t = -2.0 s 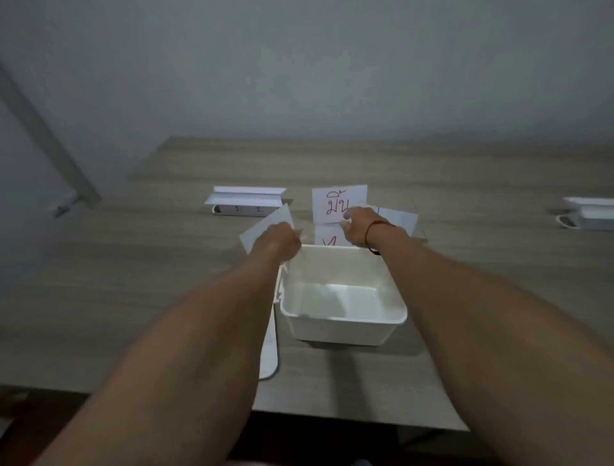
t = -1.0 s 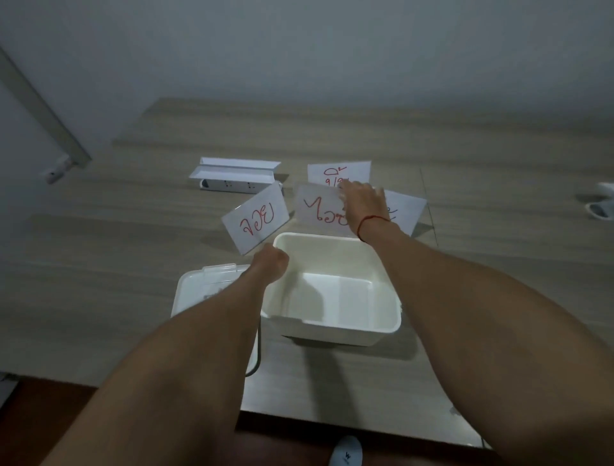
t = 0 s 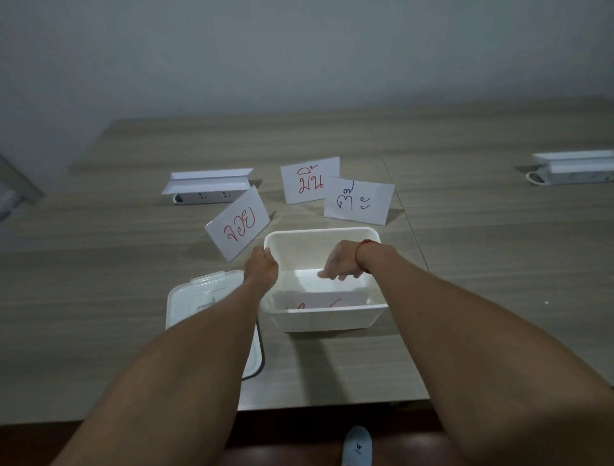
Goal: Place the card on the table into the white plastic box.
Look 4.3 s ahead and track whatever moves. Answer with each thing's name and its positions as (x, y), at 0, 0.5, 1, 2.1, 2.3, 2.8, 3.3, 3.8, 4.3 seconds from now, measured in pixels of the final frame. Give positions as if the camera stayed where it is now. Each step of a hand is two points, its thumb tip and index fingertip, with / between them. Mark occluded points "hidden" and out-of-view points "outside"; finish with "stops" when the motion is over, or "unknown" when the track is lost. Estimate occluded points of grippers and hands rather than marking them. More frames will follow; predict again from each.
white card with blue writing: (358, 201) (358, 190) (350, 186) (321, 252) (321, 252) (321, 252) (321, 252) hidden hidden
white card with red writing จอย: (238, 224) (238, 224) (238, 224) (238, 224) (236, 214) (244, 229) (268, 178) (321, 249) (306, 241)
white plastic box: (323, 280) (332, 249) (331, 231) (319, 235) (316, 234) (317, 238) (315, 237) (315, 239) (306, 228)
left hand: (264, 248)/(267, 255) (274, 220)/(276, 231) (277, 205)/(278, 218) (266, 218)/(263, 224) (243, 205)/(243, 216) (231, 222)/(228, 220) (243, 155)/(240, 168) (307, 229)/(300, 236) (259, 214)/(255, 206)
right hand: (320, 273)/(331, 278) (353, 191)/(355, 189) (364, 182)/(361, 183) (326, 230)/(320, 236) (318, 199)/(318, 194) (314, 201)/(302, 198) (361, 216)/(369, 202) (372, 229)/(375, 226) (358, 218)/(358, 216)

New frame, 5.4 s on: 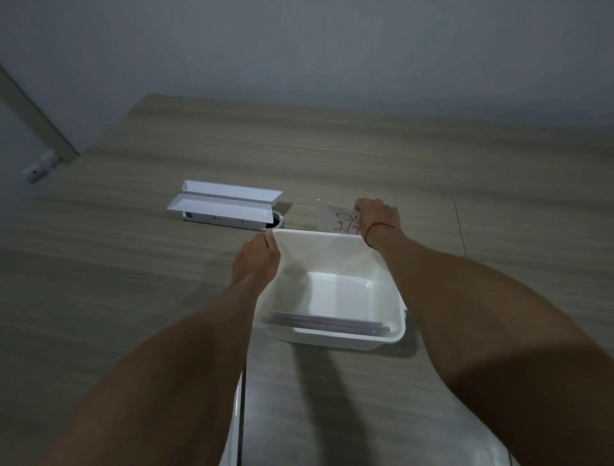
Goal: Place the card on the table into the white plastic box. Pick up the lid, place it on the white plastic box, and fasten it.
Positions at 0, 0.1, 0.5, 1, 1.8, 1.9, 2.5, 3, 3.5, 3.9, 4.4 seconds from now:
white card with red writing มิ้น: (347, 221) (346, 217) (351, 198) (337, 313) (328, 327) stops
white plastic box: (331, 288) (331, 290) (328, 305) (330, 318) (324, 362) stops
white plastic lid with handle: (234, 423) (234, 423) (234, 423) (234, 423) (234, 423) (234, 423) (191, 422) outside (97, 233) (234, 223) (330, 250)
left hand: (266, 231)/(265, 244) (267, 236)/(263, 245) (265, 276)/(258, 259) (260, 275)/(273, 272) (121, 337)/(123, 347) (117, 362)/(116, 371) (144, 418)/(131, 422) outside outside (125, 229)/(121, 237) (248, 244)/(238, 248)
right hand: (365, 211)/(360, 208) (362, 203)/(354, 199) (378, 159)/(366, 156) (342, 295)/(338, 294) (193, 301)/(210, 297) (193, 323)/(210, 320) (203, 376)/(231, 373) outside/(14, 111) (140, 202)/(198, 195) (298, 209)/(315, 199) (416, 254)/(433, 259)

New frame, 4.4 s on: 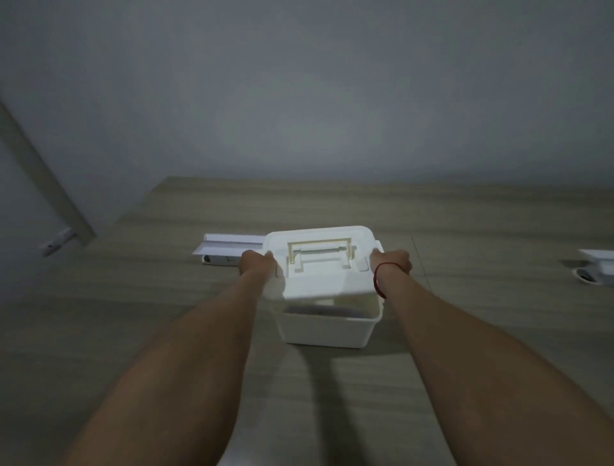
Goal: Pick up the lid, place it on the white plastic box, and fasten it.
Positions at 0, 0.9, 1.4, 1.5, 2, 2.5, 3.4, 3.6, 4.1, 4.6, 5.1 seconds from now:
white plastic box: (327, 315) (327, 315) (327, 315) (327, 315) (327, 315) (327, 315) (327, 315) (327, 315) (327, 315) (322, 303) (322, 288)
white plastic lid with handle: (321, 262) (327, 284) (327, 285) (327, 286) (326, 286) (326, 286) (325, 286) (325, 286) (326, 285) (325, 275) (324, 260)
left hand: (268, 256)/(259, 263) (278, 277)/(273, 279) (279, 275)/(276, 278) (278, 275)/(276, 278) (281, 273)/(265, 279) (284, 271)/(269, 287) (278, 274)/(277, 289) (277, 273)/(276, 287) (303, 260)/(277, 276) (299, 269)/(272, 258) (299, 259)/(278, 249)
right hand: (374, 252)/(387, 258) (373, 277)/(383, 284) (373, 282)/(379, 285) (373, 282)/(379, 284) (373, 279)/(379, 288) (372, 278)/(375, 294) (374, 281)/(383, 293) (376, 282)/(381, 290) (349, 264)/(377, 281) (353, 270)/(380, 271) (350, 261)/(375, 256)

